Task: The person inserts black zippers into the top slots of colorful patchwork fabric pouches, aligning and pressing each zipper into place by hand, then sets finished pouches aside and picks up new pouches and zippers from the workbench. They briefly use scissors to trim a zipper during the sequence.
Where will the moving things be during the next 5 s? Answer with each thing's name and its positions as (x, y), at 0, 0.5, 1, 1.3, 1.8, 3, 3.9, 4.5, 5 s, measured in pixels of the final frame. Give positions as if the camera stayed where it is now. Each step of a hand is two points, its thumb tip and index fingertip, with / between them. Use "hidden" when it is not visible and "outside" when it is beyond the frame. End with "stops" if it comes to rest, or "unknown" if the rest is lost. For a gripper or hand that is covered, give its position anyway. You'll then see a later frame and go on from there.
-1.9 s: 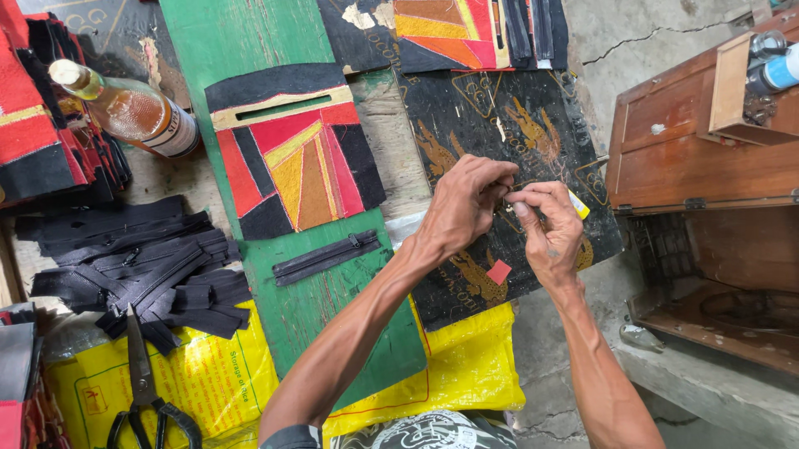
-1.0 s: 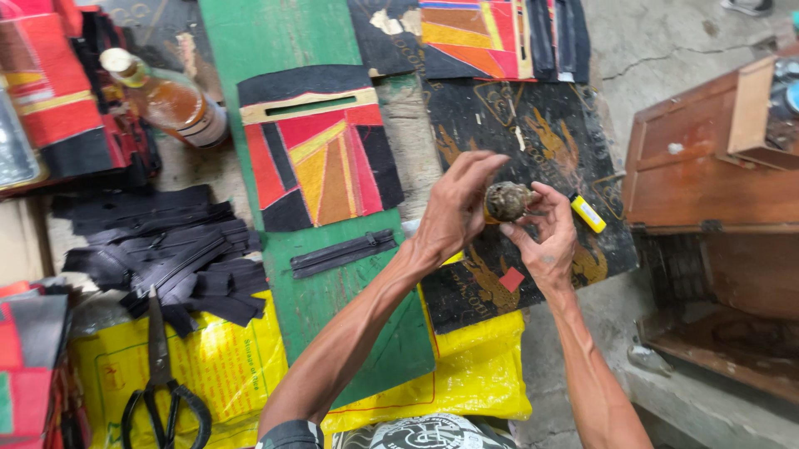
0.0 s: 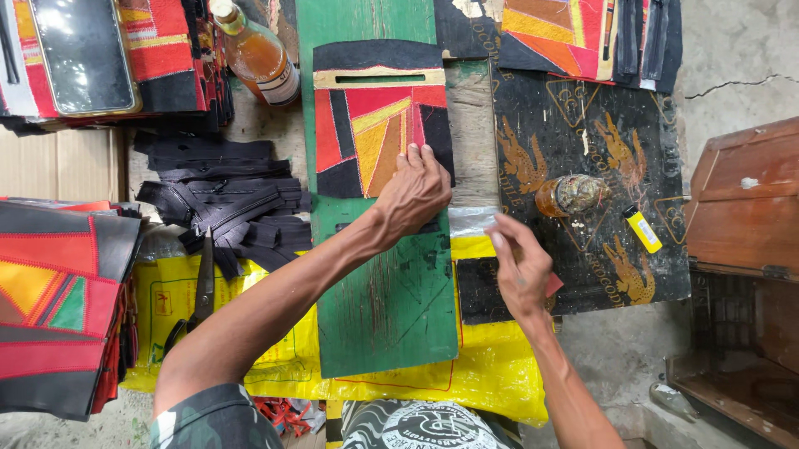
colorful patchwork pouch panel: (381, 118) (399, 125) (370, 115) (444, 106) (376, 345) (369, 296) (368, 299) (374, 302) (376, 278)
black zipper: (390, 227) (390, 227) (390, 227) (390, 227) (390, 227) (379, 203) stops
left hand: (423, 182)/(429, 153) (388, 95)/(399, 62) (415, 146)/(426, 121) (310, 194)/(296, 203) (340, 339)/(350, 324) (344, 274)/(362, 230) (342, 275)/(361, 241) (347, 279)/(356, 265) (343, 259)/(343, 243)
right hand: (495, 235)/(498, 214) (491, 171)/(491, 146) (477, 164)/(472, 137) (524, 186)/(494, 176) (423, 293)/(422, 258) (406, 206)/(403, 184) (422, 195)/(422, 181) (458, 197)/(453, 175) (446, 245)/(446, 211)

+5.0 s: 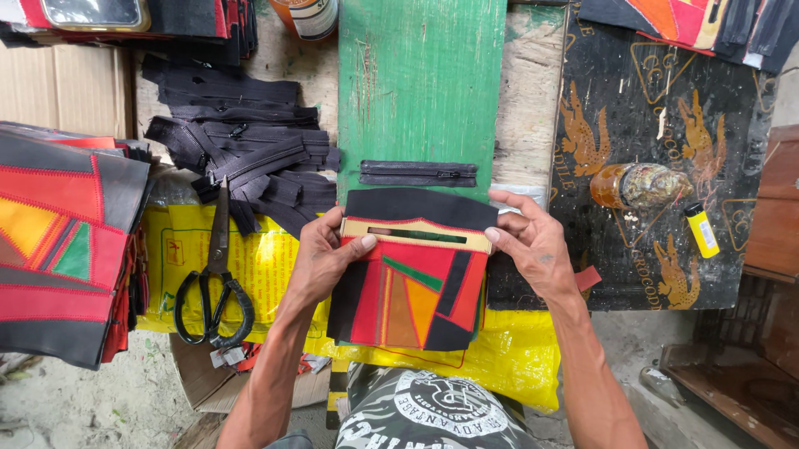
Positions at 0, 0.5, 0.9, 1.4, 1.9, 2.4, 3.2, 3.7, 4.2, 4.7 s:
colorful patchwork pouch panel: (413, 269) (417, 268) (419, 221) (418, 205) (416, 203) (417, 202) (417, 195) (418, 189) stops
left hand: (374, 237)/(374, 218) (382, 246)/(379, 222) (383, 196)/(379, 176) (384, 177)/(378, 161) (383, 175)/(378, 159) (383, 174)/(378, 160) (384, 165)/(378, 155) (387, 155)/(379, 151) stops
right hand: (490, 234)/(493, 194) (479, 236)/(487, 194) (487, 177)/(494, 156) (479, 161)/(491, 135) (477, 160)/(489, 135) (476, 160)/(489, 134) (472, 160)/(476, 155) (468, 165)/(470, 152) (469, 163)/(468, 152) (470, 164)/(464, 148)

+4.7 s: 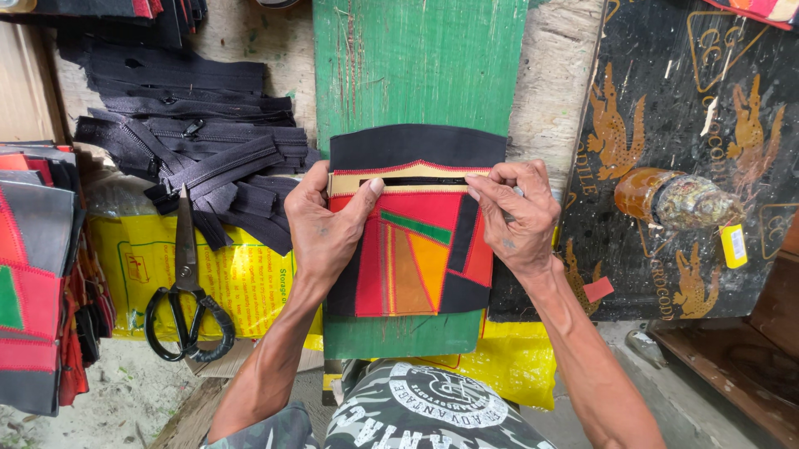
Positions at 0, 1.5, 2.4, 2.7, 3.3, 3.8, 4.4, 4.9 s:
left hand: (376, 181)/(367, 175) (360, 188)/(373, 176) (331, 198)/(351, 186) (327, 198)/(353, 179) (329, 193)/(347, 175) (322, 182)/(319, 162) (331, 180)/(322, 158) (330, 177)/(323, 154)
right hand: (476, 188)/(469, 174) (475, 191)/(465, 180) (451, 203)/(453, 184) (451, 206)/(447, 183) (452, 204)/(440, 184) (437, 196)/(436, 180) (439, 199)/(419, 179) unknown

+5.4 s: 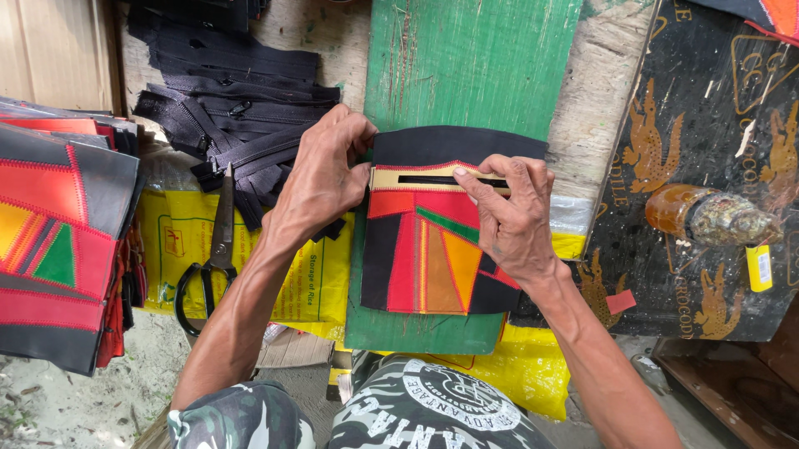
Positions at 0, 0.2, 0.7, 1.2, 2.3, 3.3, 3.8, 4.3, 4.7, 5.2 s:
left hand: (378, 166)/(371, 143) (375, 165)/(366, 135) (367, 167)/(363, 129) (371, 170)/(361, 128) (365, 169)/(361, 127) (368, 170)/(360, 124) (369, 171)/(359, 124) (369, 169)/(356, 121) (379, 176)/(381, 159) (388, 191)/(398, 178)
right hand: (477, 195)/(457, 174) (463, 196)/(455, 174) (450, 191)/(453, 172) (456, 193)/(433, 174) (437, 191)/(412, 175) (410, 189)/(402, 169) (405, 187)/(400, 168) (397, 185)/(391, 168) (406, 188)/(395, 170) (440, 198)/(431, 181)

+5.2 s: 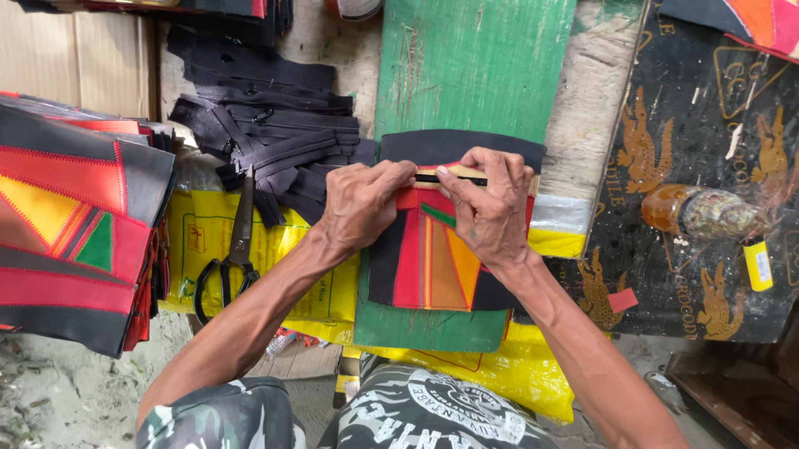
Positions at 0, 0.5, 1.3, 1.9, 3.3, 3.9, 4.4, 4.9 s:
colorful patchwork pouch panel: (449, 221) (457, 225) (454, 235) (463, 241) (488, 142) (483, 140) (482, 135) (476, 133)
black zipper: (459, 180) (466, 184) (460, 192) (473, 201) (466, 196) (467, 193) (465, 190) (462, 188)
left hand: (400, 184)/(410, 171) (438, 190)/(453, 172) (384, 205)/(399, 187) (412, 187)/(405, 119) (389, 219)/(396, 206) (390, 239)/(397, 220) (500, 279)/(494, 235) (431, 251)/(407, 215)
right hand: (448, 190)/(440, 173) (501, 191)/(500, 176) (515, 203)/(523, 182) (536, 194)/(559, 177) (553, 232)/(533, 213) (554, 255)/(536, 232) (517, 260)/(512, 238) (528, 257)/(514, 238)

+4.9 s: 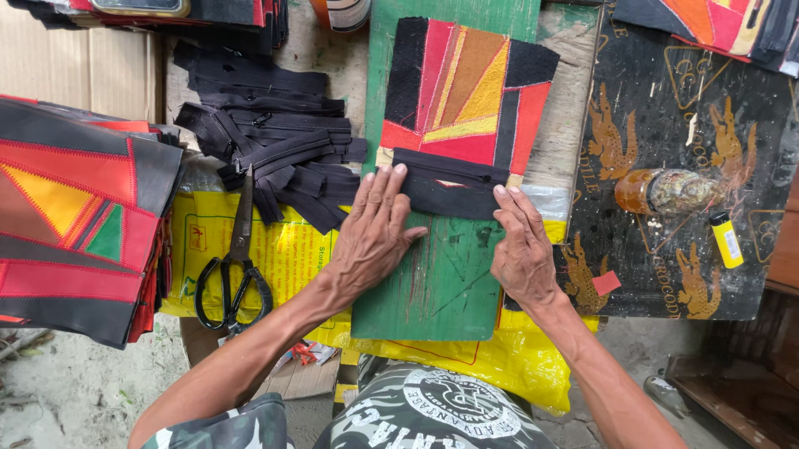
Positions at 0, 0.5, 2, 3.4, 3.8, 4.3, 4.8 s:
black zipper: (449, 170) (465, 178) (444, 165) (446, 168) stops
left hand: (424, 230)/(401, 197) (467, 169)/(453, 151) (400, 143)/(375, 131) (398, 148)/(380, 122) (392, 148)/(383, 126) (480, 242)/(482, 217) (468, 243)/(453, 211)
right hand: (513, 231)/(499, 212) (505, 172)/(527, 157) (500, 168)/(514, 149) (500, 170)/(515, 162) (507, 171)/(514, 161) (496, 190)/(518, 162) (493, 188)/(516, 160)

